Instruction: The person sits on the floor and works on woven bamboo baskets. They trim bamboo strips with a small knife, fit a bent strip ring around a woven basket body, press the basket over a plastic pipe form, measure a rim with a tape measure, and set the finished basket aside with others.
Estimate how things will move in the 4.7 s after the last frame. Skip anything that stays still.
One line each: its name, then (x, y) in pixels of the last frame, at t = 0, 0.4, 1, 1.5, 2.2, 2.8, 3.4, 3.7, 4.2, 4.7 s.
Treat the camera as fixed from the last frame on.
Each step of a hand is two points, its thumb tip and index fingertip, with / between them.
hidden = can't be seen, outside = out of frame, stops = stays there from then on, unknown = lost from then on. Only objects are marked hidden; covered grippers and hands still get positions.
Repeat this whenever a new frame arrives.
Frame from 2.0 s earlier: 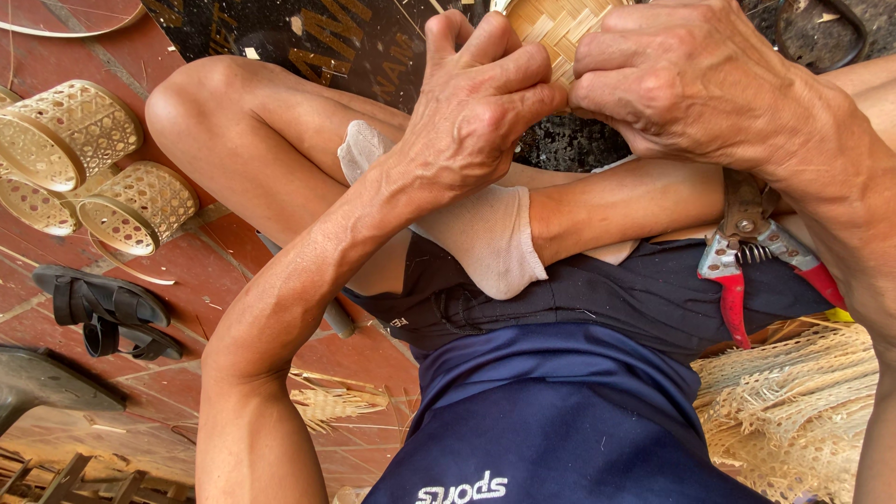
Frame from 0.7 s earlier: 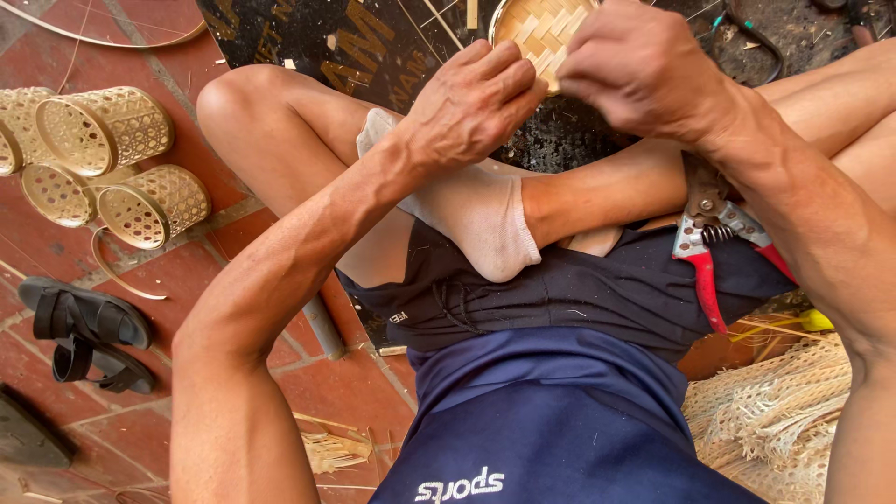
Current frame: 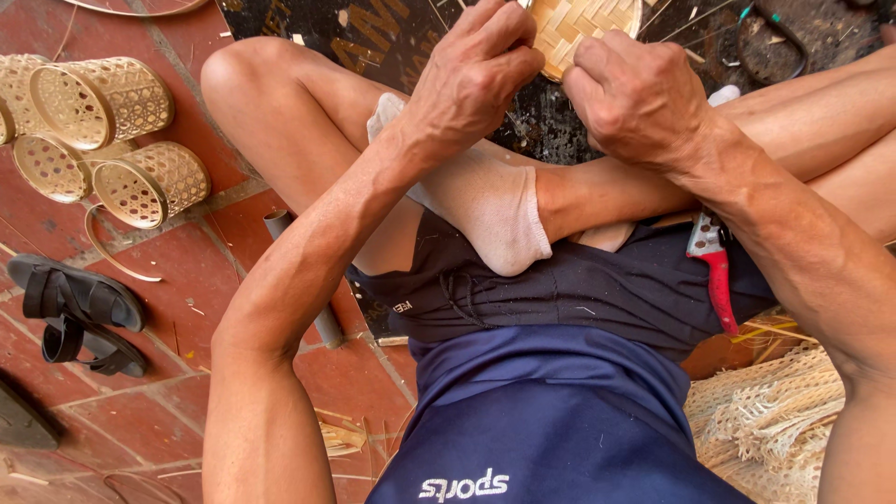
small woven bamboo basket: (581, 28) (598, 31) (533, 20) outside stops
gray plastic pipe: (308, 284) (308, 284) (308, 284) (308, 284) (308, 284) (307, 240) outside outside (553, 15) (478, 149)
rusty black-handled pliers: hidden outside outside outside outside outside outside outside (857, 67) (889, 27)
left hand: (529, 73)/(528, 67) (550, 81)/outside outside (570, 12)/outside outside (325, 239)/(285, 235) (489, 73)/outside outside outside (341, 86)/(314, 67)
right hand: (579, 81)/(598, 92) (597, 93)/(610, 97) (622, 15)/(612, 20) outside outside outside (878, 51)/outside (861, 89)/outside (806, 129)/(875, 45) (796, 96)/(848, 29)

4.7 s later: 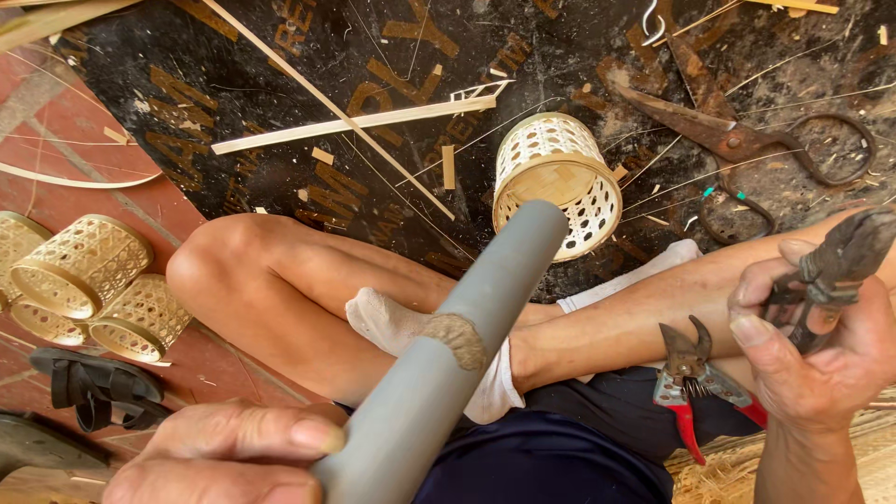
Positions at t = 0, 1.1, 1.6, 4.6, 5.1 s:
small woven bamboo basket: (556, 185) (556, 185) (496, 215) (487, 267) (487, 267)
gray plastic pipe: (441, 364) outside (382, 483) (432, 367) (419, 356)
rusty black-handled pliers: (832, 280) (664, 210) (581, 185) hidden outside
left hand: (295, 483)/(270, 461) outside (444, 485)/(346, 477) (466, 235)/(446, 222) (445, 233)/(434, 219)
right hand: (743, 316)/(798, 257) (606, 235)/(636, 231) (549, 216)/(572, 196) unknown

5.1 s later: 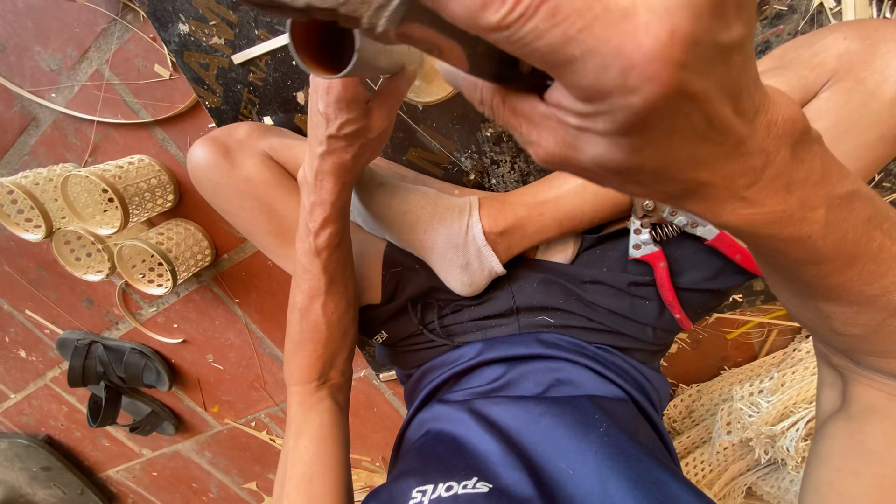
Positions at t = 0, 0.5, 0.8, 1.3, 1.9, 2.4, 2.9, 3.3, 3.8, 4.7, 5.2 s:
gray plastic pipe: (361, 52) (363, 51) (427, 22) outside (389, 9) (420, 38) (430, 77) (490, 90) (477, 62) (436, 77) (459, 27)
rusty black-handled pliers: (441, 35) (393, 13) outside outside outside (691, 55) (591, 4) (626, 77) (502, 59) (558, 67) (544, 92)
left hand: (409, 73)/(395, 50) (407, 73)/(386, 34) (456, 42)/outside (482, 17)/outside (441, 49)/(407, 18) (448, 94)/(415, 30) (430, 95)/outside (475, 115)/(462, 48) (481, 111)/(462, 44) (461, 69)/(431, 17) (484, 65)/outside
right hand: (504, 69)/(462, 3) (477, 57)/outside (585, 30)/outside (550, 72)/outside (615, 73)/outside (641, 115)/(663, 40) (579, 57)/outside (558, 133)/(583, 13) (536, 117)/(515, 44) (576, 135)/(550, 11) (567, 146)/(545, 59)

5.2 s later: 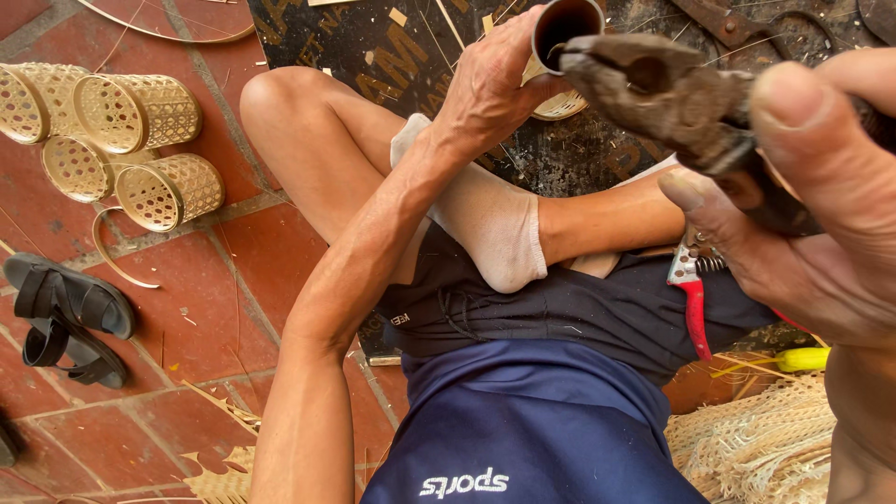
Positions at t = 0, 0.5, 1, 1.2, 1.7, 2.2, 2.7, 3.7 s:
gray plastic pipe: (563, 39) (560, 40) (523, 65) (507, 130) (513, 162) (509, 162) (508, 167) (424, 86)
rusty black-handled pliers: (714, 129) (687, 86) (835, 100) (792, 155) (689, 186) (649, 183) (652, 202) (619, 78)
left hand: (573, 82)/(566, 10) (580, 80)/(574, 13) (557, 99)/(549, 24) (538, 131)/(531, 56) (519, 144)/(524, 92) (505, 160)/(522, 110) (488, 160)/(512, 124) (507, 102)/(501, 43)
right hand: (696, 183)/(765, 100) (696, 145)/(705, 71) (754, 160)/(802, 86) (754, 200)/(807, 103) (700, 219)/(717, 186) (674, 196)/(674, 174) (628, 201)/(609, 154) (580, 116)/(602, 107)

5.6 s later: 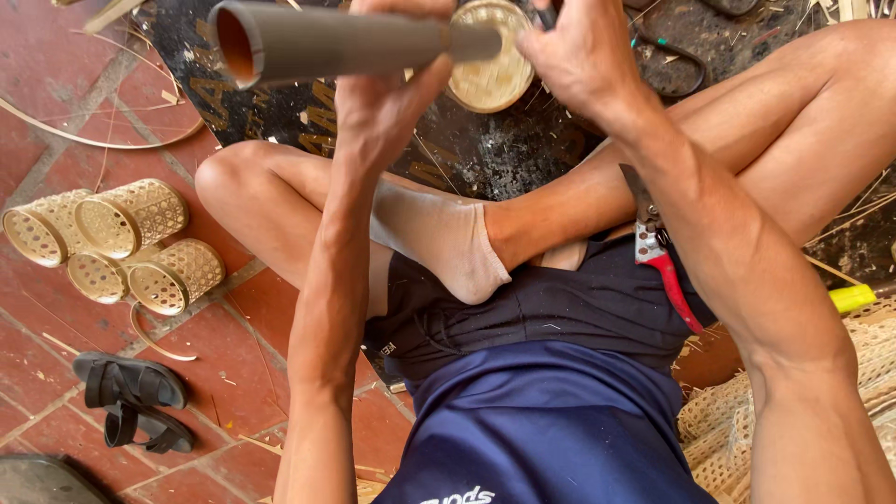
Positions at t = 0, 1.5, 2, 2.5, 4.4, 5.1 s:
small woven bamboo basket: (489, 59) (407, 89) (407, 89) (410, 49) (454, 13) (423, 43)
gray plastic pipe: (357, 42) hidden (411, 14) (353, 21) (286, 0) (293, 116)
rusty black-handled pliers: (539, 14) (265, 82) outside outside outside (566, 19)
left hand: (458, 64)/(445, 29) (444, 39)/(439, 25) (451, 33)/(438, 9) (417, 51)/(386, 1) outside (333, 62)/outside
right hand: (524, 28)/(548, 16) (471, 111)/(399, 55) unknown

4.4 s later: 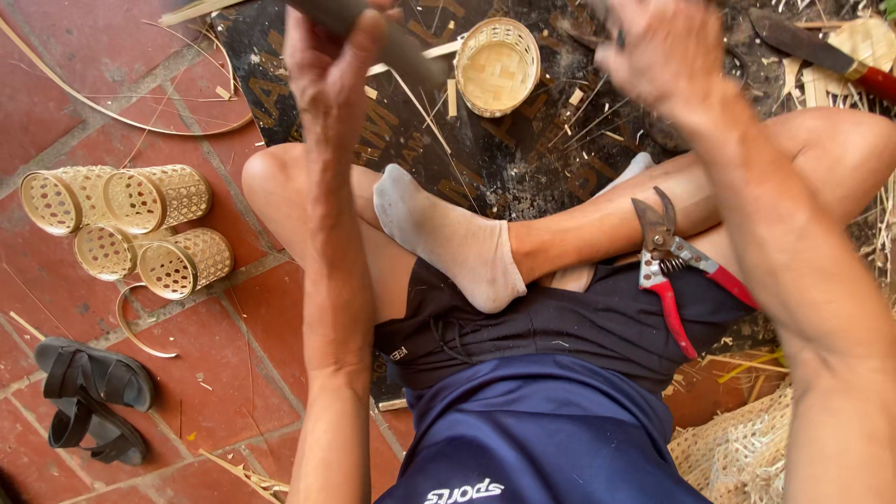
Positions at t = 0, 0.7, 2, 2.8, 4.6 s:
small woven bamboo basket: (497, 67) (476, 85) (468, 254) (483, 257) (402, 198)
gray plastic pipe: (375, 31) (348, 128) stops
rusty black-handled pliers: (602, 25) (599, 83) stops
left hand: (383, 29)/(365, 5) (397, 87)/(370, 33) (475, 323)/(406, 215) (463, 263)/(445, 231) (399, 252)/(391, 244)
right hand: (593, 62)/(606, 25) (507, 107)/(514, 104) (488, 289)/(477, 278) (478, 327)/(474, 291) unknown

